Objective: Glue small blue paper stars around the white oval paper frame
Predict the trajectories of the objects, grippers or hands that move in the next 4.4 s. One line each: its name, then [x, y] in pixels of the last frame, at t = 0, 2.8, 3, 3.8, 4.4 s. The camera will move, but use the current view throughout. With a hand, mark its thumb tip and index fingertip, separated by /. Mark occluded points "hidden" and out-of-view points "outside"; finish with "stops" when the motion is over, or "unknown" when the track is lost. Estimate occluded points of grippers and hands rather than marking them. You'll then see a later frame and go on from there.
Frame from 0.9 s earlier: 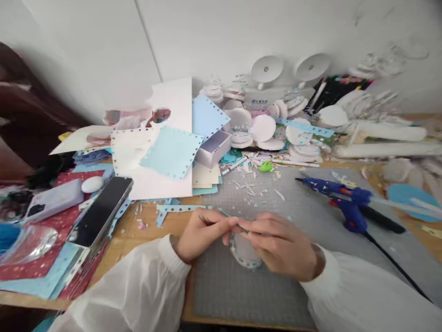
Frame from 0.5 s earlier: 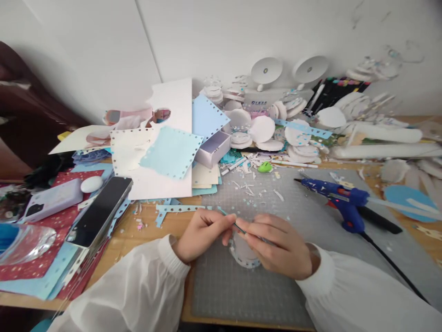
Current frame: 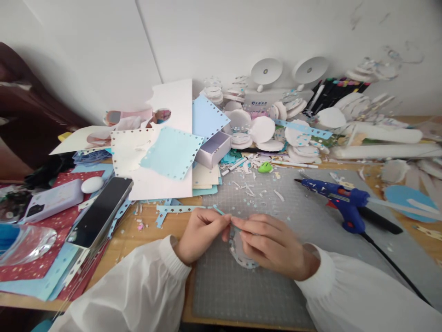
blue hot glue gun: [340, 196] [343, 198] [340, 195] [286, 197] [283, 200]
teal tweezers: [222, 214] [217, 233] [217, 236] [220, 248] [222, 251]
small blue paper star: hidden [219, 194] [221, 197] [232, 209] [234, 211]
left hand: [232, 214]/[225, 243] [221, 209]/[219, 227] [224, 213]/[219, 231] [232, 228]/[214, 240] [234, 233]/[213, 240]
right hand: [243, 236]/[240, 242] [339, 214]/[351, 211] [325, 202]/[340, 207] [273, 203]/[283, 213] [270, 203]/[277, 210]

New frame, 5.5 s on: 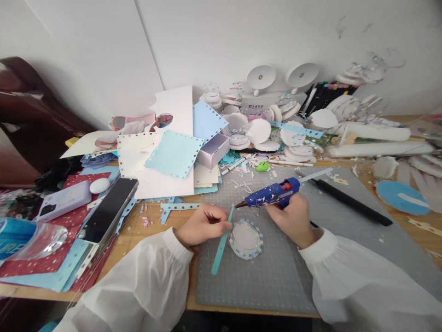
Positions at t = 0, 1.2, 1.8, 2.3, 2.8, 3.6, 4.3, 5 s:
blue hot glue gun: [277, 194] [287, 189] [345, 194] stops
teal tweezers: [222, 243] [222, 244] [221, 244] [226, 239] [229, 235] [271, 194] [266, 202] [264, 203]
small blue paper star: [233, 207] [234, 209] [230, 206] [227, 201] [220, 195] [244, 209] [242, 218] [241, 219]
left hand: [234, 227]/[213, 232] [234, 228]/[215, 236] [232, 225]/[220, 240] [230, 218]/[215, 233] [225, 208]/[212, 226] [235, 214]/[222, 231] [234, 225]/[229, 233] [235, 225]/[231, 233]
right hand: [269, 200]/[275, 205] [277, 195]/[289, 205] [335, 204]/[351, 208] unknown

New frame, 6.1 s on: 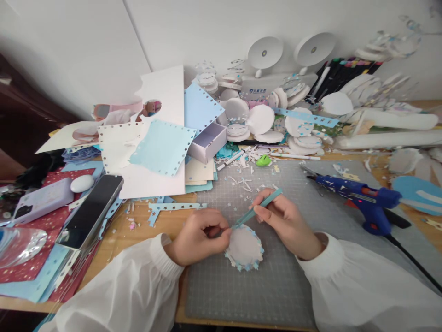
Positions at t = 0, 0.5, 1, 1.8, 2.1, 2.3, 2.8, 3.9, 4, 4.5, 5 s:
teal tweezers: [259, 207] [259, 207] [260, 207] [261, 207] [259, 207] [260, 207] [269, 196] [279, 219] [284, 214] [276, 201] [277, 211]
left hand: [229, 231]/[223, 241] [229, 231]/[222, 242] [229, 232]/[223, 242] [229, 234]/[223, 245] [229, 233]/[223, 246] [229, 235]/[224, 245] [233, 233]/[225, 245] [228, 216]/[220, 238] [227, 214]/[219, 235] [222, 207]/[216, 228] [217, 205]/[210, 229]
right hand: [255, 206]/[256, 208] [254, 205]/[256, 204] [254, 205]/[260, 203] [256, 204]/[261, 202] [254, 207]/[258, 204] [253, 207]/[258, 205] [267, 193]/[272, 191] [254, 210]/[261, 210] [256, 204]/[262, 203] [251, 192]/[260, 191] [256, 201]/[260, 200]

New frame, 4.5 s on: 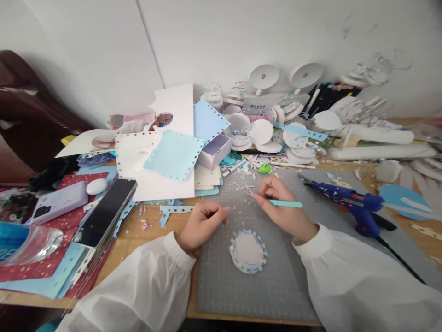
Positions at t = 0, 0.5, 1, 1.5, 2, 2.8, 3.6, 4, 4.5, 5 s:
teal tweezers: [278, 203] [279, 212] [275, 215] [279, 219] [271, 217] [277, 213] [275, 212] [282, 217] [282, 223] [283, 221]
small blue paper star: hidden hidden hidden hidden [248, 201] [247, 211] [247, 209] [242, 204] [246, 210] [247, 210]
left hand: [230, 208]/[225, 227] [226, 206]/[220, 228] [226, 195]/[225, 215] [228, 196]/[233, 213] [229, 197]/[234, 213] [247, 212]/[249, 207] [247, 212]/[247, 212] [241, 202]/[239, 206] [245, 209]/[244, 214] [248, 213]/[245, 217]
right hand: [255, 195]/[263, 194] [259, 204]/[264, 203] [258, 208]/[261, 206] [260, 209]/[264, 209] [257, 210]/[259, 206] [267, 208]/[271, 208] [264, 207]/[267, 208] [268, 212]/[274, 211] [266, 218]/[273, 214] [267, 216]/[273, 213]

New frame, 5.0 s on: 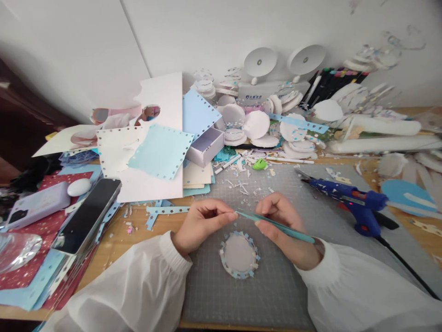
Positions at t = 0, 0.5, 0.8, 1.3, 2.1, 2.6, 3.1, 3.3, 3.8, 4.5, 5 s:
teal tweezers: [276, 225] [276, 226] [276, 226] [274, 224] [277, 231] [276, 228] [277, 218] [277, 229] [257, 271] [218, 228] [202, 232]
small blue paper star: [237, 213] [237, 215] [237, 217] [237, 218] [238, 225] [239, 228] [242, 214] [240, 205] hidden hidden hidden
left hand: [238, 216]/[235, 220] [238, 217]/[237, 220] [239, 221]/[237, 222] [239, 221]/[236, 223] [239, 231]/[237, 231] [242, 235]/[238, 234] [241, 227]/[242, 230] [241, 222]/[245, 230] [232, 211]/[219, 232] [221, 203]/[228, 225] [214, 200]/[213, 220]
right hand: [259, 220]/[265, 216] [258, 219]/[264, 216] [258, 220]/[264, 217] [255, 217]/[259, 213] [260, 227]/[265, 219] [259, 225]/[265, 217] [262, 212]/[269, 208] [257, 218]/[262, 214] [229, 232]/[227, 234] [227, 255]/[219, 259] [312, 254]/[296, 245]

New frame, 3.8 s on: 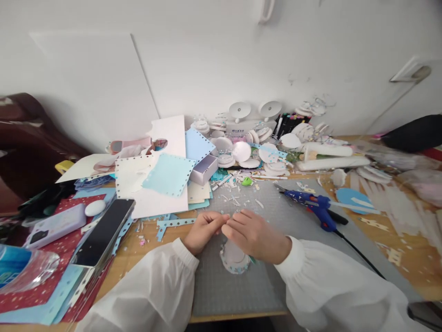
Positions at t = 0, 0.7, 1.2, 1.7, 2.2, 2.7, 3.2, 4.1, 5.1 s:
blue hot glue gun: [312, 202] [312, 202] [312, 202] [313, 202] [289, 194] [270, 204] [267, 207] [266, 206] [264, 203]
teal tweezers: [250, 256] [220, 227] [208, 233] [206, 236] [209, 242] [214, 247] stops
small blue paper star: hidden hidden hidden hidden [223, 213] [229, 219] stops
left hand: [229, 214]/[221, 233] [221, 208]/[226, 226] [216, 207]/[216, 224] [218, 212]/[215, 228] [223, 219]/[219, 236] [229, 226]/[223, 242] stops
right hand: [228, 229]/[226, 232] [227, 244]/[222, 249] [282, 236]/[270, 230] [314, 215]/[322, 211] [278, 204]/[294, 214] [263, 213]/[265, 213] stops

